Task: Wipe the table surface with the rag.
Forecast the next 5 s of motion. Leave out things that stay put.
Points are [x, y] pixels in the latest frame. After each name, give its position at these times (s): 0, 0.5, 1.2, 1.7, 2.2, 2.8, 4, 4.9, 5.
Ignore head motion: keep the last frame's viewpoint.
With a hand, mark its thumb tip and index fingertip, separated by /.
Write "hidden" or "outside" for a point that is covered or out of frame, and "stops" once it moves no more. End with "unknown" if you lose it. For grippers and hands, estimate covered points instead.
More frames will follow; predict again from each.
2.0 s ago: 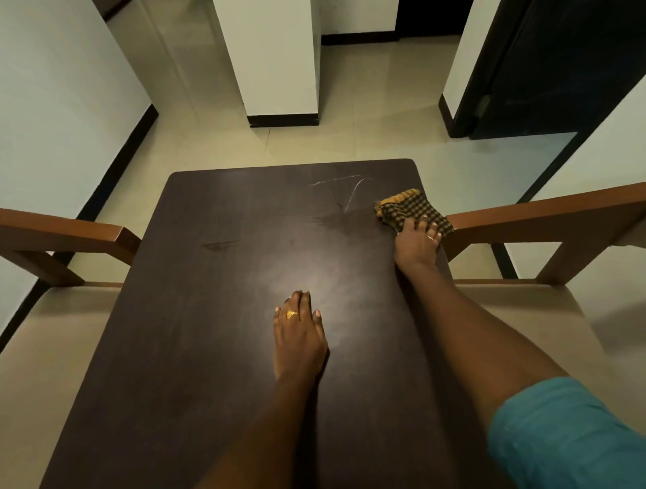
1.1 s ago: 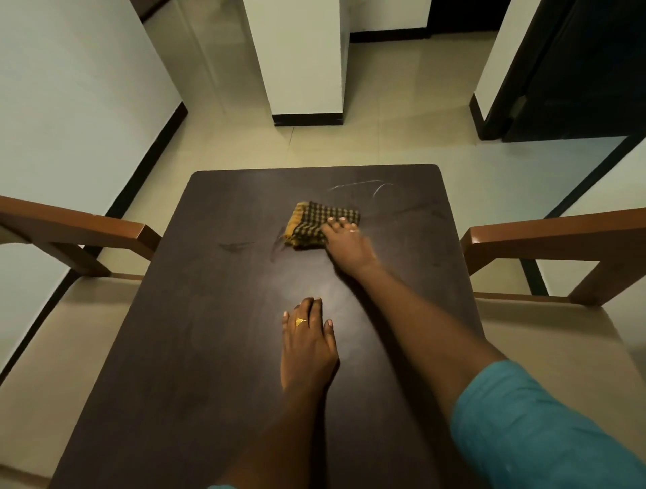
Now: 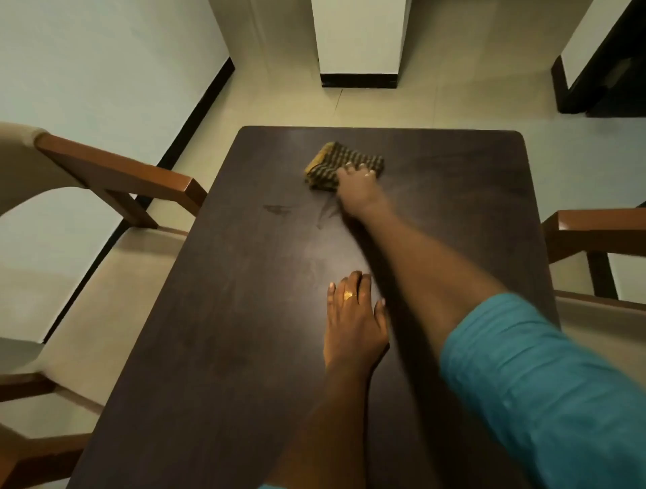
yellow and green checkered rag: [341, 165] [425, 137] [502, 133] [317, 178] [473, 155] [497, 178] [443, 340] [520, 463] [507, 467]
left hand: [380, 296]/[366, 267] [383, 294]/[368, 266] [386, 290]/[368, 262] [385, 293]/[367, 266] [386, 297]/[367, 264] [383, 293]/[366, 263] [214, 423]/[203, 386] [142, 437]/[140, 398] [130, 437]/[128, 401]
right hand: [345, 179]/[343, 174] [432, 145]/[432, 142] [486, 150]/[497, 135] [324, 193]/[317, 174] [474, 173]/[482, 151] [502, 193]/[504, 180] [426, 366]/[429, 329] [483, 479]/[511, 462] [463, 471]/[487, 457]

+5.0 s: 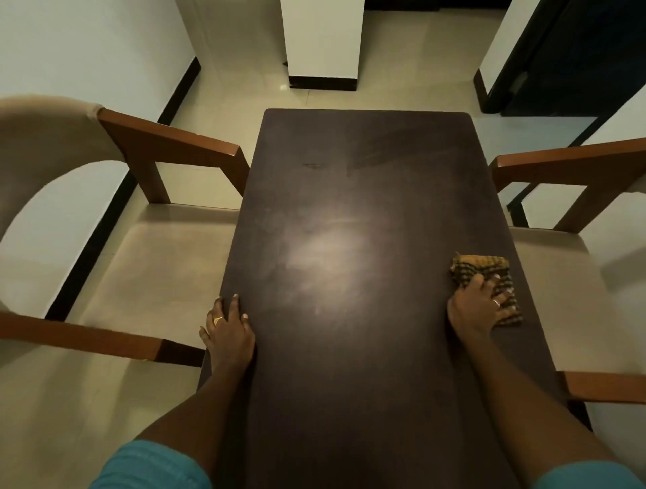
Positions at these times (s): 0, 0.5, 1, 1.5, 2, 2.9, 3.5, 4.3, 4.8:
yellow and green checkered rag: [487, 284] [269, 312] [436, 306] [245, 361] [378, 409] [357, 463] [456, 416] [254, 316] [304, 241]
left hand: [245, 315]/[234, 296] [220, 315]/[210, 298] [219, 321]/[223, 316] [194, 337]/[222, 341] [200, 384]/[209, 368] [234, 411]/[226, 387] [230, 363]/[226, 348] [204, 315]/[214, 310] [222, 302]/[225, 295]
right hand: [464, 293]/[475, 287] [258, 349]/[260, 345] [418, 326]/[430, 320] [228, 397]/[230, 380] [351, 444]/[363, 425] outside [427, 431]/[436, 427] [241, 347]/[243, 327] [292, 258]/[295, 245]

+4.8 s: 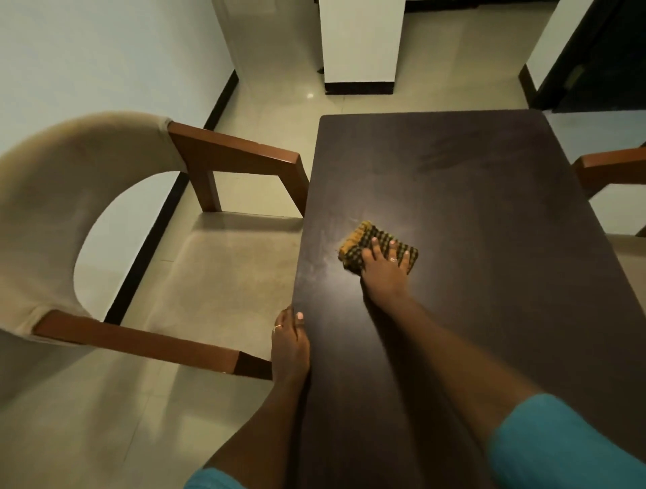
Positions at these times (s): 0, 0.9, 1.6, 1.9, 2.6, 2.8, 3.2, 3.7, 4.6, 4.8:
yellow and green checkered rag: [376, 249] [380, 207] [467, 151] [341, 199] [385, 157] [362, 176] [344, 147] [453, 113] [399, 152] [472, 139]
left hand: [299, 313]/[297, 305] [325, 274]/[311, 269] [334, 225]/[323, 220] [313, 227]/[303, 224] [337, 223]/[317, 211] [329, 215]/[316, 215] [354, 182]/[337, 173] [359, 181]/[340, 172] stops
right hand: [363, 267]/[364, 253] [372, 221]/[367, 211] [456, 162]/[457, 152] [342, 210]/[333, 202] [377, 176]/[382, 161] [362, 194]/[360, 176] [346, 159]/[342, 146] [447, 123]/[455, 118] [401, 165]/[398, 155] [469, 152]/[474, 145]

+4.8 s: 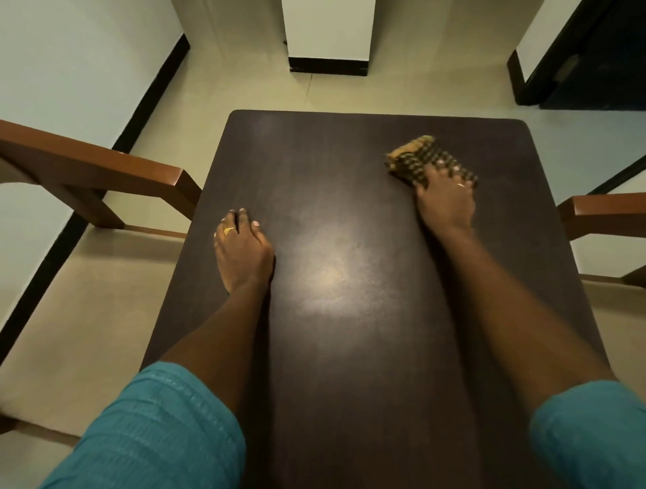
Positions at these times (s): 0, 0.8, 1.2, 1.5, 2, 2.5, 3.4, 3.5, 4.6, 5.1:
yellow and green checkered rag: [428, 163] [296, 161] [482, 135] [522, 136] [432, 119] [241, 131] [287, 121] [330, 117] [383, 160] [504, 192]
left hand: [256, 222]/[241, 209] [258, 222]/[240, 208] [264, 220]/[240, 206] [269, 221]/[241, 206] [271, 220]/[235, 205] [257, 216]/[225, 204] [254, 218]/[231, 213] [254, 217]/[232, 213] [265, 218]/[237, 212] [266, 218]/[238, 212]
right hand: [422, 183]/[432, 171] [296, 177]/[293, 161] [467, 150]/[478, 139] [508, 150]/[525, 140] [414, 137]/[424, 122] [240, 146]/[234, 127] [290, 134]/[286, 121] [331, 131]/[329, 117] [376, 180]/[379, 162] [499, 211]/[504, 199]

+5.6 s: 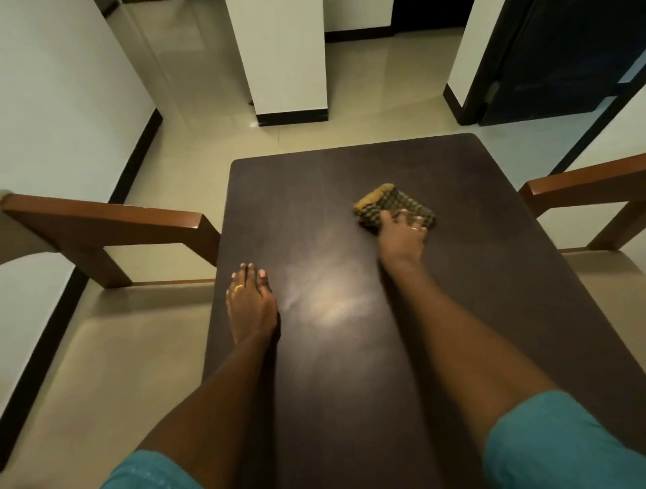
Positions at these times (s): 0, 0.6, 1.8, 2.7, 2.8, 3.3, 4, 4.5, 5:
yellow and green checkered rag: [392, 209] [286, 268] [352, 261] [576, 307] [591, 313] [388, 323] [357, 391] [585, 372] [338, 431]
left hand: [259, 272]/[246, 264] [233, 345]/[218, 328] [251, 370]/[234, 337] [320, 369]/[293, 341] [319, 375]/[293, 345] [245, 430]/[219, 400] [294, 452]/[266, 415] [376, 451]/[346, 411] outside
right hand: [391, 224]/[385, 214] [290, 295]/[283, 273] [348, 286]/[349, 264] [579, 348]/[585, 319] [583, 350]/[596, 329] [384, 352]/[385, 318] [368, 418]/[354, 378] [589, 416]/[584, 372] [337, 463]/[327, 420]

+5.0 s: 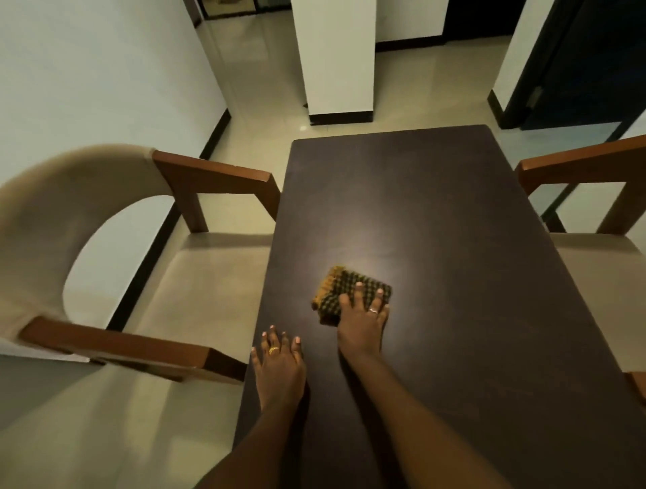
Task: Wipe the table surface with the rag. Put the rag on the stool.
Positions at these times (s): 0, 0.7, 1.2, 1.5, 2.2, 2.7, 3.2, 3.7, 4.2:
yellow and green checkered rag: [349, 295] [403, 338] [351, 378] [312, 402] outside outside outside outside outside
right hand: [346, 310]/[343, 291] [407, 363]/[404, 337] [339, 400]/[339, 378] [330, 427]/[323, 396] outside outside outside outside outside

